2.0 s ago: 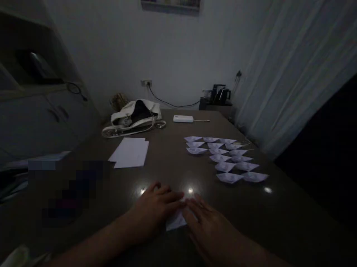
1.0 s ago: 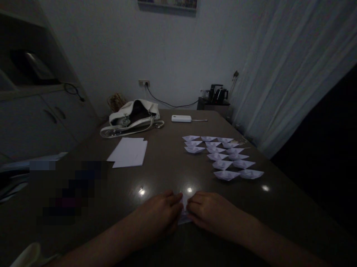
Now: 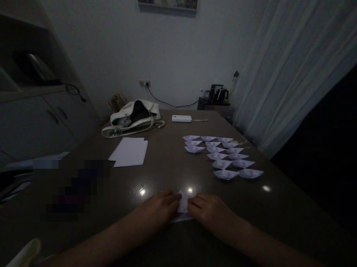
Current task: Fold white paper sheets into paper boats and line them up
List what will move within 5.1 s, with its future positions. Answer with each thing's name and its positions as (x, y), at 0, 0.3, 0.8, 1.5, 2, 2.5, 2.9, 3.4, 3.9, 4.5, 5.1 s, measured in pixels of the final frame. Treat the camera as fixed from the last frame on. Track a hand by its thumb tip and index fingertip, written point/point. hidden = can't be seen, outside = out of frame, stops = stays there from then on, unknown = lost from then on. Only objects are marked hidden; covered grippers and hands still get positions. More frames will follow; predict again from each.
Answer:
folded white paper: (184, 207) (182, 207) (184, 206) (184, 208) (187, 228) (186, 214) (186, 213) (187, 214) (185, 203) (180, 183) (185, 187)
left hand: (175, 209)/(181, 211) (173, 204)/(176, 211) (172, 204)/(176, 209) (171, 209)/(174, 203) (171, 231)/(177, 238) (174, 216)/(175, 219) (178, 220)/(180, 225) (179, 228)/(176, 229) (174, 207)/(178, 209) (183, 184)/(182, 183) (183, 190)/(182, 185)
right hand: (189, 212)/(190, 212) (189, 205)/(190, 209) (195, 202)/(193, 198) (190, 211)/(190, 203) (195, 232)/(194, 237) (195, 219)/(190, 212) (196, 218)/(193, 209) (203, 217)/(200, 210) (196, 211)/(205, 220) (179, 178)/(181, 183) (182, 183)/(182, 178)

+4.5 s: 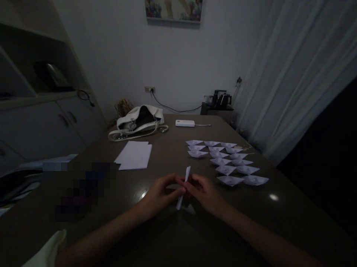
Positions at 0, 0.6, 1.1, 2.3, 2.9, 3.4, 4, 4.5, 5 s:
folded white paper: (184, 188) (189, 191) (192, 194) (189, 206) (184, 192) (186, 189) (186, 191) (187, 189) (184, 189)
left hand: (187, 189)/(186, 188) (187, 195)/(186, 190) (186, 199)/(190, 190) (185, 214)/(191, 203) (181, 195)/(180, 196) (183, 188)/(175, 191) (187, 192)/(178, 187) (184, 188)/(178, 195) (183, 193)/(181, 186)
right hand: (183, 183)/(185, 188) (185, 188)/(186, 182) (185, 195)/(185, 177) (184, 201)/(182, 184) (188, 193)/(196, 199) (189, 188)/(198, 195) (186, 187)/(186, 178) (188, 183)/(188, 178) (183, 188)/(189, 191)

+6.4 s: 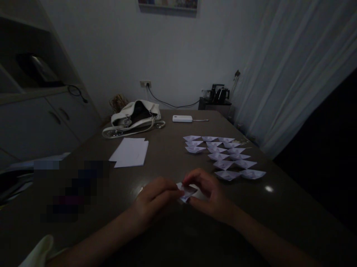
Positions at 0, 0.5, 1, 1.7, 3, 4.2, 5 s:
folded white paper: (186, 193) (186, 193) (179, 194) (178, 194) (178, 196) (177, 201) (177, 200)
left hand: (176, 197)/(183, 195) (177, 203)/(186, 198) (180, 191)/(180, 194) (179, 180)/(176, 188) (173, 193)/(175, 194) (169, 199)/(165, 200) (167, 197)/(166, 202)
right hand: (188, 200)/(186, 184) (190, 196)/(188, 188) (181, 196)/(180, 188) (176, 197)/(178, 200) (182, 204)/(179, 200) (185, 193)/(184, 195) (186, 193)/(186, 195)

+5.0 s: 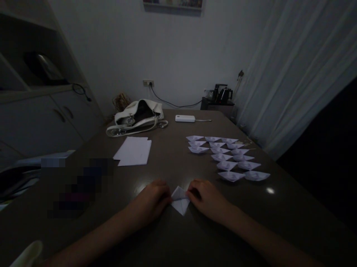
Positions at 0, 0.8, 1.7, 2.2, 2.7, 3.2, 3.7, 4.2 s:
folded white paper: (180, 200) (180, 199) (183, 197) (183, 187) (184, 182) (186, 176) stops
left hand: (170, 197)/(169, 202) (176, 194)/(170, 194) (178, 189)/(177, 189) (178, 179)/(177, 179) (185, 184)/(183, 175) (183, 184)/(182, 169) (180, 177)/(179, 168) (184, 185)/(184, 173)
right hand: (189, 193)/(188, 196) (186, 191)/(188, 193) (186, 192)/(189, 193) (189, 181)/(193, 196) (190, 181)/(188, 179) (189, 184)/(189, 173) (190, 182)/(189, 173) (188, 186)/(189, 172)

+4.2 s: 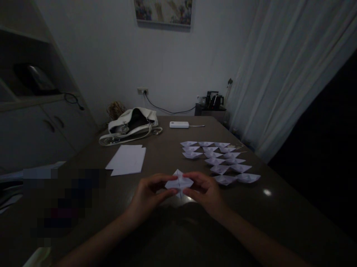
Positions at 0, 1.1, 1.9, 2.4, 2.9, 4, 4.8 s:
folded white paper: (180, 183) (182, 186) (180, 194) (181, 198) (178, 184) (180, 191) (178, 190)
left hand: (178, 192)/(178, 179) (175, 193)/(182, 180) (181, 197)/(179, 203) (184, 194)/(180, 210) (176, 182)/(176, 202) (181, 194)/(184, 185) (182, 193)/(173, 188)
right hand: (182, 192)/(182, 178) (184, 188)/(182, 184) (181, 189)/(178, 193) (184, 184)/(188, 197) (180, 189)/(183, 196) (179, 191)/(179, 187) (185, 191)/(180, 193)

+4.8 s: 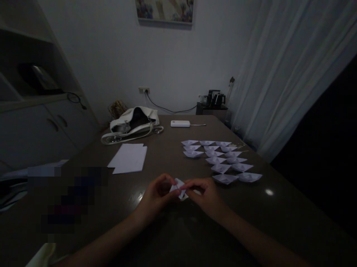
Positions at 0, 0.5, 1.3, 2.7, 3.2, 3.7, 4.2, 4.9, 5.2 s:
folded white paper: (178, 188) (178, 187) (181, 192) (178, 191) (179, 194) (178, 192) (180, 193) (180, 200) (177, 194)
left hand: (183, 191)/(174, 187) (178, 189)/(179, 188) (181, 189)/(182, 191) (182, 205)/(183, 195) (180, 199)/(177, 198) (179, 193)/(179, 183) (180, 195)/(175, 199) (183, 202)/(183, 197) (182, 192)/(181, 190)
right hand: (186, 190)/(180, 192) (179, 192)/(177, 191) (183, 189)/(180, 190) (182, 198)/(183, 200) (183, 198)/(184, 198) (180, 194)/(178, 192) (180, 194)/(183, 202) (180, 190)/(182, 190) (177, 195)/(178, 189)

